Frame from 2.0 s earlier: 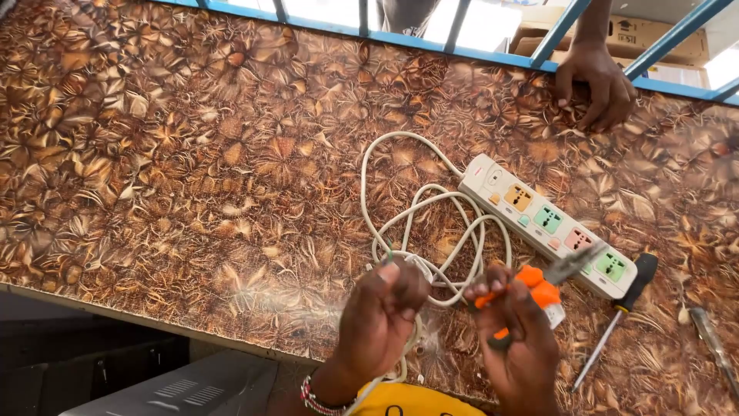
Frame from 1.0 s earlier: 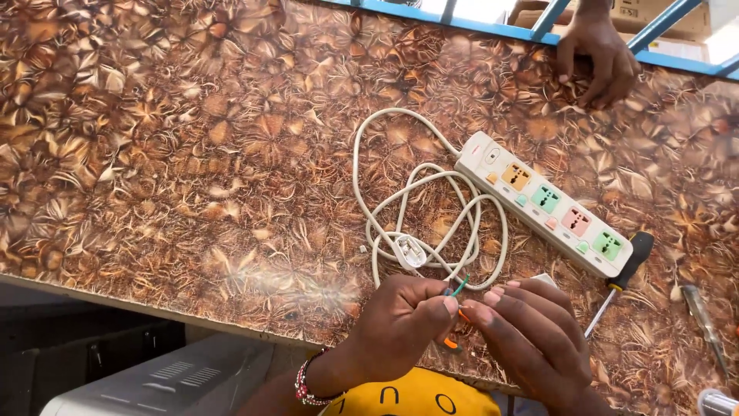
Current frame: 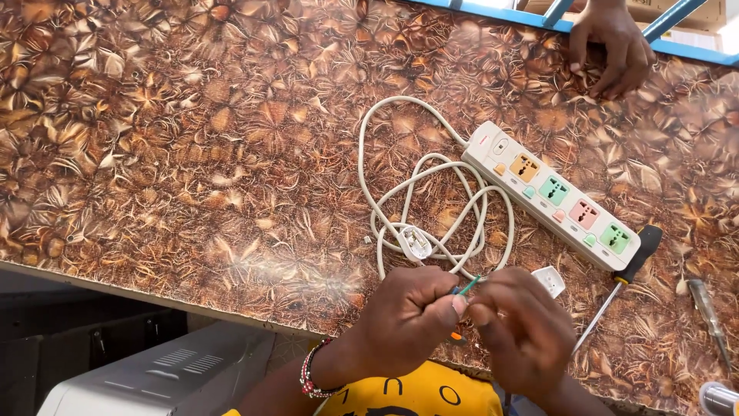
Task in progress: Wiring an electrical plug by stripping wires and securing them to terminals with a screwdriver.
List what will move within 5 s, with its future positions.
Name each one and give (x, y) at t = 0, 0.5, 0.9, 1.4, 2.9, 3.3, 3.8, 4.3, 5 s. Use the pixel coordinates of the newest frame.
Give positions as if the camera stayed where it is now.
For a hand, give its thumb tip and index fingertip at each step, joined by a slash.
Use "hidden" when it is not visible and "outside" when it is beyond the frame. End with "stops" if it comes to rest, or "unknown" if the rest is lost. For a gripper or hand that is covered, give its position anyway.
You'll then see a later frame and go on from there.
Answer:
white power strip cord with exposed wires: (453, 294) (452, 289) (449, 295) (456, 281) (461, 282) (452, 268) (451, 269) (460, 271) (475, 291)
left hand: (463, 300)/(431, 321) (457, 293)/(435, 323) (470, 306)/(468, 307) (463, 289)/(462, 273) (471, 286)/(471, 277) (462, 276)/(458, 269) (459, 277)/(456, 273) (468, 279)/(459, 274) (488, 299)/(490, 280)
right hand: (477, 304)/(474, 306) (467, 311)/(476, 300) (485, 289)/(476, 300) (488, 272)/(503, 254) (490, 287)/(478, 303) (473, 283)/(491, 276) (503, 288)/(490, 286) (484, 280)/(482, 283) (497, 279)/(494, 290)

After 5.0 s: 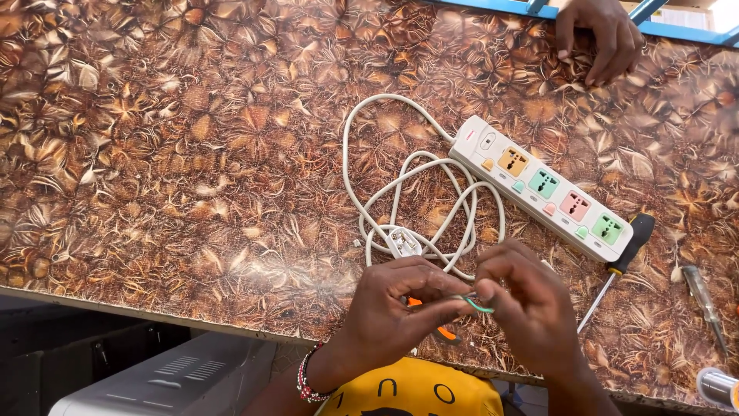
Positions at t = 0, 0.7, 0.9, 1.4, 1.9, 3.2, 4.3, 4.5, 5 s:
orange-handled pliers: (430, 314) (418, 303) (439, 307) (455, 280) (453, 297) (448, 302) (450, 295) (453, 301) (441, 307)
white power strip cord with exposed wires: (460, 298) (405, 252) (392, 251) (390, 281) (401, 287) (404, 281) (406, 291) (405, 293) (401, 285)
left hand: (472, 308)/(473, 288) (401, 253)/(426, 276) (382, 249)/(411, 290) (415, 273)/(432, 302) (424, 284)/(440, 314) (427, 276)/(431, 302) (430, 285)/(441, 315) (430, 290)/(440, 320) (421, 282)/(426, 314)
right hand: (482, 284)/(481, 294) (418, 329)/(425, 309) (457, 308)/(438, 327) (461, 290)/(440, 265) (447, 300)/(440, 284) (424, 298)/(420, 283) (434, 306)/(420, 284) (435, 308)/(427, 294) (418, 319)/(437, 344)

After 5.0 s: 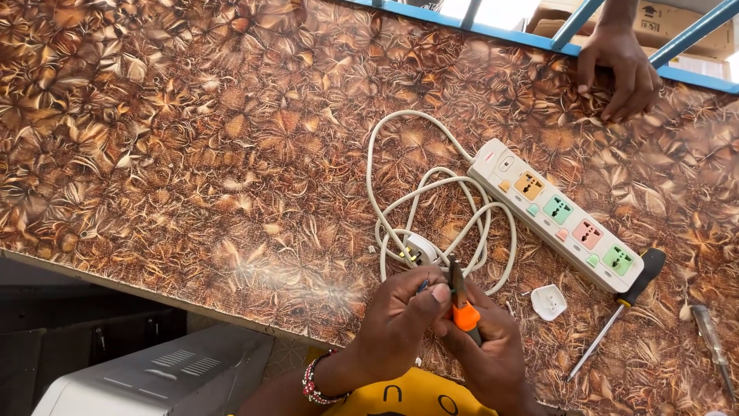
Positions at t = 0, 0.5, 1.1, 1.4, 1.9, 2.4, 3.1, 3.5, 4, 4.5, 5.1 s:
orange-handled pliers: (464, 310) (458, 298) (443, 311) (441, 329) (446, 325) stops
white power strip cord with exposed wires: (425, 287) (437, 272) (427, 276) (436, 281) (459, 302) (437, 293) (442, 291) (442, 285) (437, 284) (441, 287) (434, 283)
left hand: (445, 285)/(446, 317) (444, 273)/(432, 296) (425, 267)/(417, 307) (435, 277)/(419, 317) (459, 294)/(437, 334) (466, 295)/(468, 297) (471, 294)/(472, 292) (467, 287)/(470, 286) (463, 286)/(465, 288) (470, 291)/(469, 290) (463, 289)/(465, 286)
right hand: (435, 323)/(450, 351) (435, 317)/(447, 330) (431, 333)/(438, 307) (418, 335)/(430, 311) (483, 311)/(480, 297) (482, 302)/(476, 328) (489, 307)/(486, 335) (476, 305)/(485, 298) (469, 307)/(499, 304) (513, 307)/(490, 320) (504, 299)/(491, 301)

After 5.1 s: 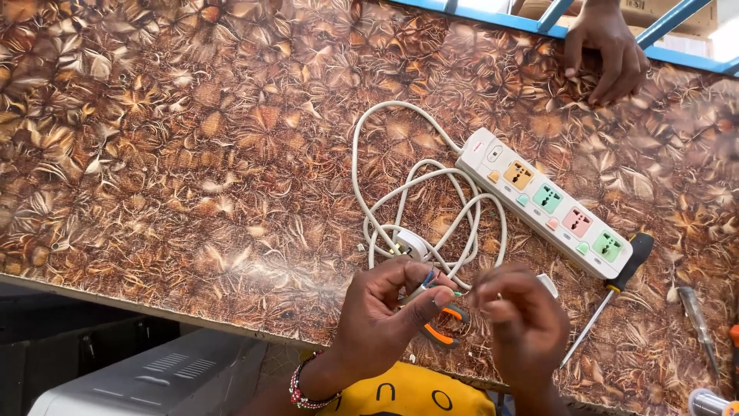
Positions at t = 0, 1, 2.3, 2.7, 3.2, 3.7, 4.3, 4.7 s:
white power strip cord with exposed wires: (419, 289) (431, 297) (430, 297) (419, 288) (443, 289) (429, 300) (433, 299) (440, 299)
left hand: (449, 294)/(451, 289) (458, 305)/(461, 307) (461, 301)/(462, 286) (435, 283)/(448, 266) (449, 299)/(444, 296) (440, 298)/(440, 298) (447, 301)/(442, 302) (443, 293)/(443, 298)
right hand: (491, 300)/(479, 301) (488, 303)/(470, 295) (479, 298)/(474, 294) (436, 314)/(445, 305) (478, 307)/(463, 288) (482, 292)/(477, 326) (467, 291)/(456, 308) (458, 305)/(474, 296)

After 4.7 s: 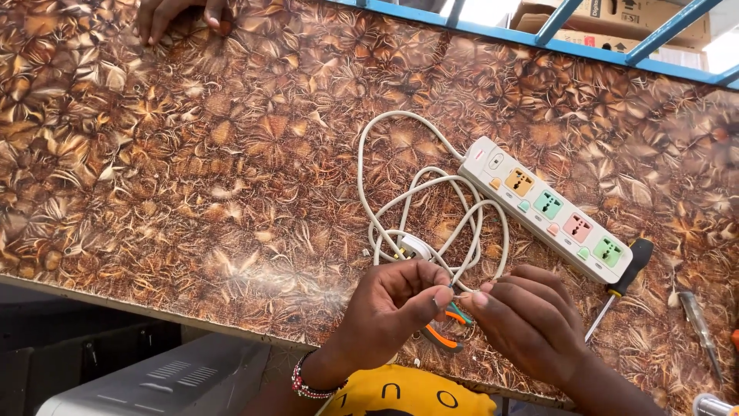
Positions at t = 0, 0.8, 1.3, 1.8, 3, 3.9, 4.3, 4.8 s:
white power strip cord with exposed wires: (445, 300) (449, 300) (449, 302) (463, 305) (406, 285) (395, 269) (395, 276) (381, 272)
white three-pin plug base: (413, 248) (413, 248) (413, 248) (413, 248) (413, 248) (435, 269) (437, 278) (406, 262)
left hand: (447, 293)/(448, 299) (451, 294)/(451, 301) (453, 298)/(452, 302) (466, 306)/(461, 309) (400, 272)/(404, 287) (422, 266)/(435, 251) (423, 275)/(439, 258) (414, 270)/(412, 238)
right hand: (462, 306)/(478, 297) (459, 299)/(479, 288) (483, 299)/(473, 300) (486, 303)/(474, 314) (539, 317)/(558, 284) (427, 295)/(456, 267) (429, 303)/(462, 256) (614, 299)/(622, 310)

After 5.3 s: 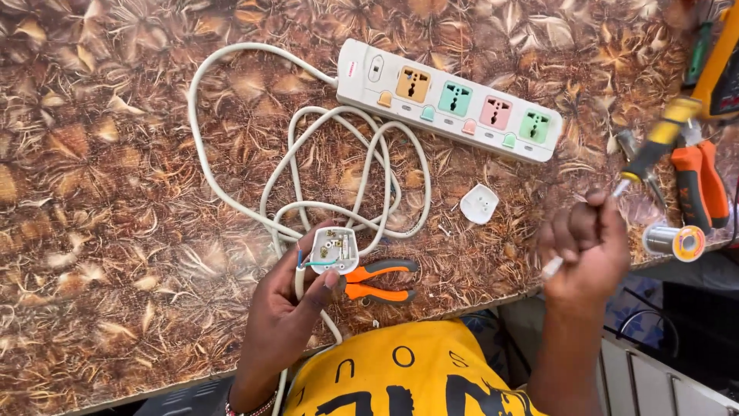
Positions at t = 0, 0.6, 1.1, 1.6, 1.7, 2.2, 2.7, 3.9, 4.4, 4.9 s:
white power strip cord with exposed wires: (300, 277) (312, 270) (317, 309) (311, 300) (312, 300) (321, 256) (305, 289) (295, 293) stops
white three-pin plug base: (334, 250) (332, 237) (326, 236) (326, 236) (326, 236) (331, 238) (326, 252) (322, 260) stops
black and yellow screwdriver: (627, 181) (570, 253) (565, 252) (523, 279) (523, 278) (500, 240) (503, 299) (488, 293) (489, 293) (490, 287)
left hand: (334, 273)/(323, 222) (338, 263)/(309, 216) (350, 302)/(359, 257) (349, 305)/(358, 288) (349, 305)/(365, 286) (350, 262)/(305, 215) (337, 280)/(288, 230) (338, 289)/(285, 234) (333, 287)/(283, 233) (332, 288)/(284, 234)
right hand: (612, 201)/(594, 205) (502, 236)/(485, 229) (506, 255)/(477, 251) (450, 285)/(435, 278) (452, 285)/(433, 283) (426, 247)/(408, 237) (419, 287)/(405, 275) (408, 287)/(394, 271) (410, 285)/(394, 271) (412, 282)/(396, 268)

